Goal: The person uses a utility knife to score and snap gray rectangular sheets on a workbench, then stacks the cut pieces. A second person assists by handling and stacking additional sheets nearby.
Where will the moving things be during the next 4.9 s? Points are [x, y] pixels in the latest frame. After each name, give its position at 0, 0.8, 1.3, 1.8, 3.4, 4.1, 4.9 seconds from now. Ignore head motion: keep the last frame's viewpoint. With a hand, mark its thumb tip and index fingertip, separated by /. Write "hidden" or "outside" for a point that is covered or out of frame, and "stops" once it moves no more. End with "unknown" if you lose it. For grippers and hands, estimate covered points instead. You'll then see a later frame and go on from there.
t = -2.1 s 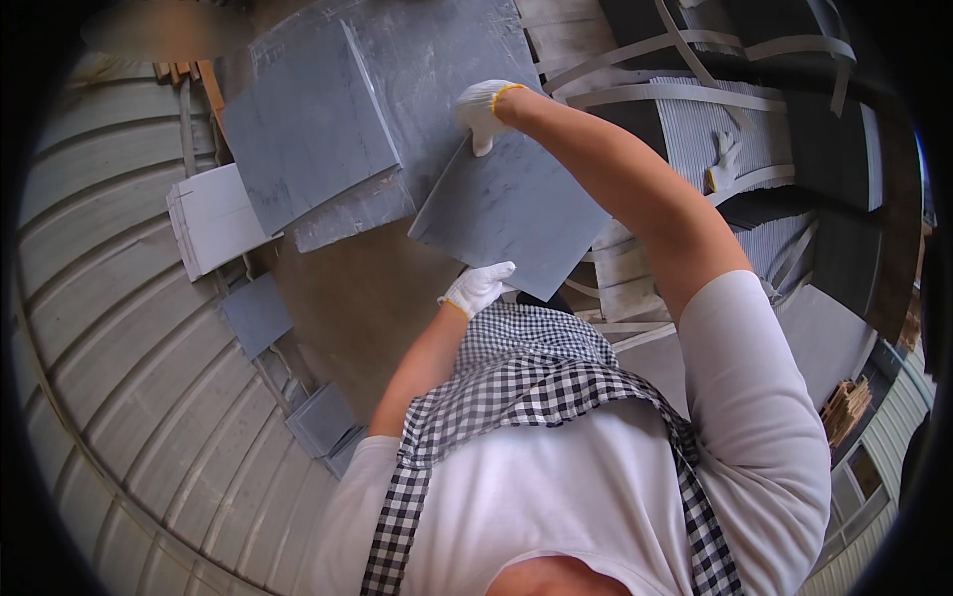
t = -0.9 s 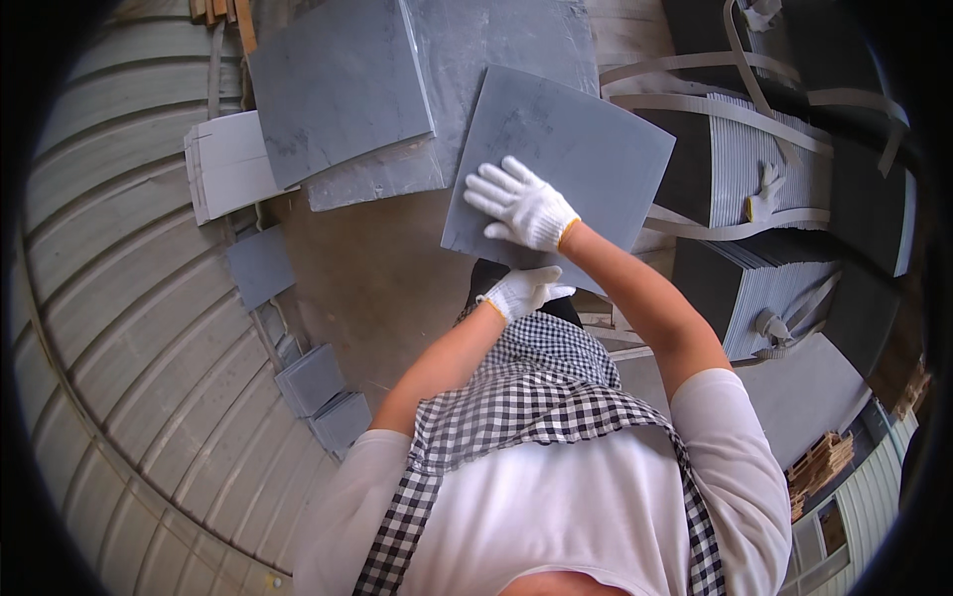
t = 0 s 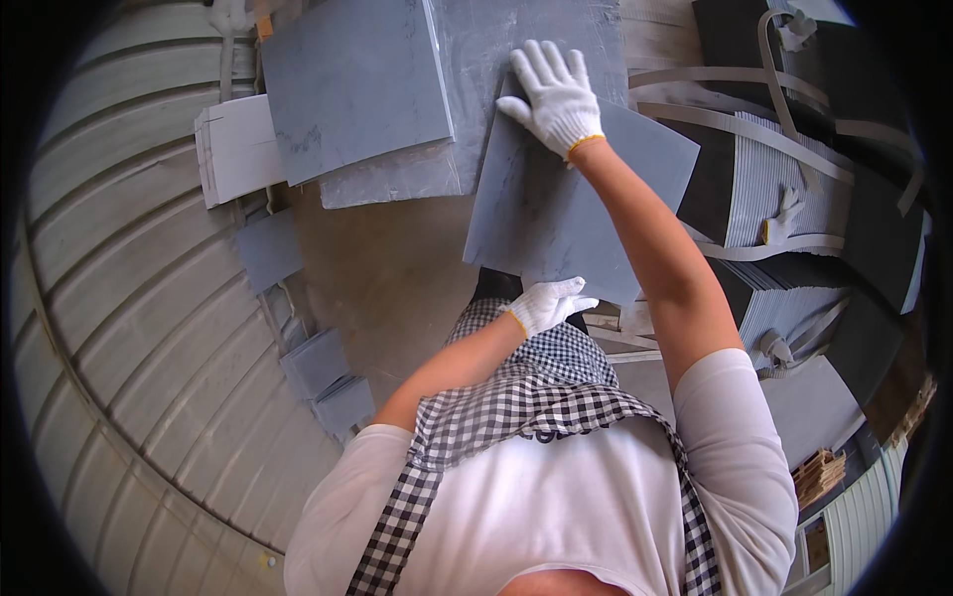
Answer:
gray square sheet with dark smudges: [578, 194] [576, 188] [585, 195] [582, 197] [593, 214] [585, 193] [688, 291]
left hand: [581, 281]/[592, 272] [574, 284]/[585, 278] [545, 251]/[587, 249] [569, 256]/[587, 254] [579, 110]/[538, 62] [618, 274]/[622, 252] [576, 193]/[562, 205]
right hand: [504, 102]/[521, 55] [551, 183]/[565, 139] [576, 289]/[591, 250] [642, 243]/[625, 238] [650, 239]/[628, 237] [625, 257]/[613, 250] [675, 380]/[664, 356]

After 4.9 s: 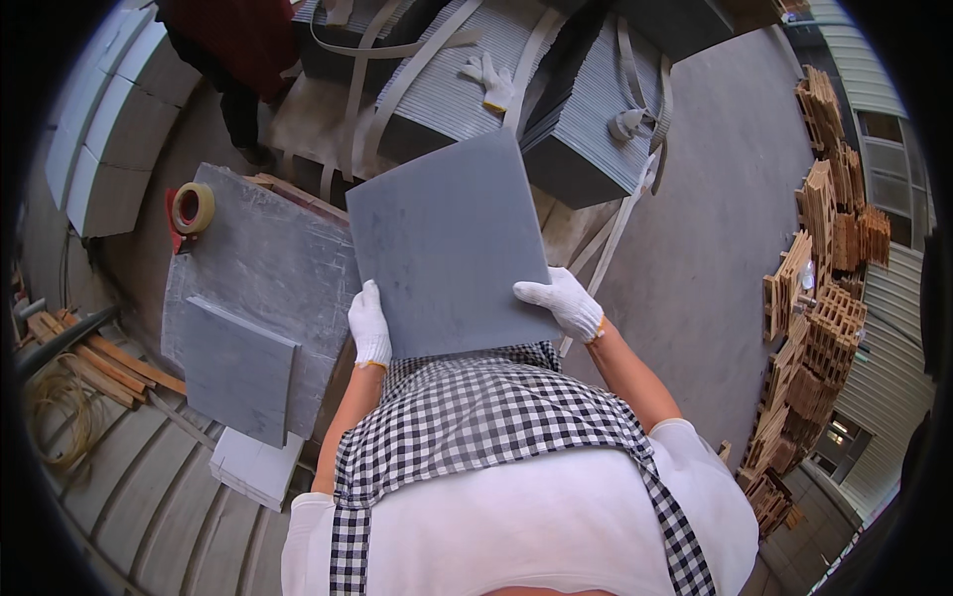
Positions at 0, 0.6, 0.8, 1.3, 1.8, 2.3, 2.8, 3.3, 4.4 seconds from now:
gray square sheet with dark smudges: [447, 246] [571, 214] [547, 210] [541, 198] [551, 187] [544, 174] [558, 176] stops
left hand: [369, 283]/[381, 292] [449, 279]/[436, 291] [451, 280]/[440, 294] [468, 288]/[454, 301] [472, 280]/[458, 293] [455, 224]/[448, 237] [431, 202]/[430, 211] [395, 225]/[395, 230] [400, 213]/[389, 213]
right hand: [517, 288]/[509, 281] [601, 249]/[604, 244] [583, 238]/[584, 233] [578, 217]/[576, 208] [594, 200]/[600, 199] [563, 174]/[565, 171] [455, 109]/[455, 106] [378, 192]/[376, 183] [376, 182]/[375, 197]

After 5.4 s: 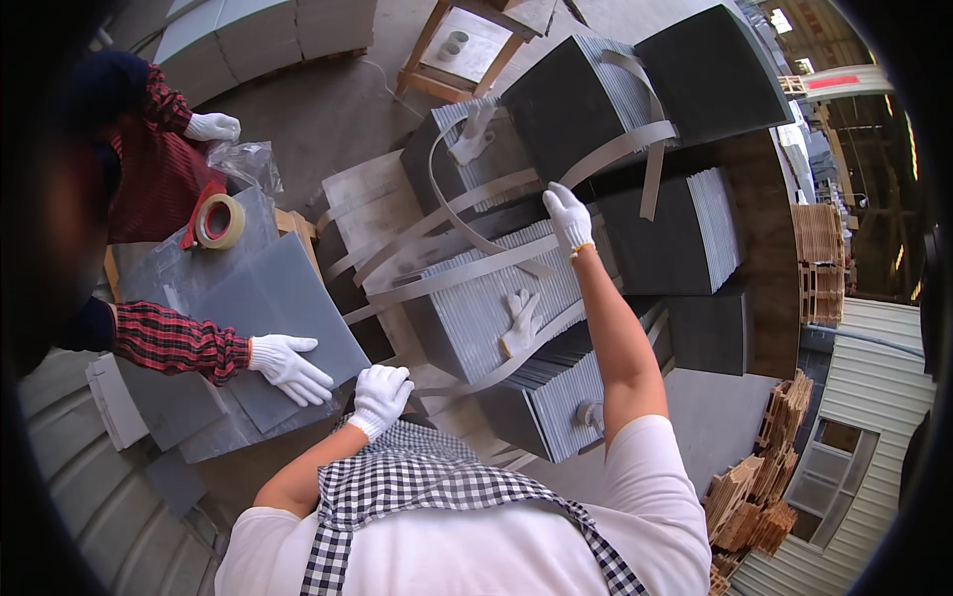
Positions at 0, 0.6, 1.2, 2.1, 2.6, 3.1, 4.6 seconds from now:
gray square sheet: [563, 109] [563, 109] [561, 109] [581, 130] [573, 118] [560, 116] [489, 301]
left hand: [413, 384]/[407, 376] [418, 394]/[415, 387] [421, 394]/[416, 391] [429, 387]/[422, 388] [436, 384]/[428, 386] [429, 389]/[423, 391] [428, 399]/[425, 401]
right hand: [549, 196]/[553, 186] [601, 139]/[625, 120] [609, 136]/[624, 129] [622, 132]/[631, 123] [632, 125]/[642, 118] [610, 130]/[621, 120] [537, 329]/[531, 327]

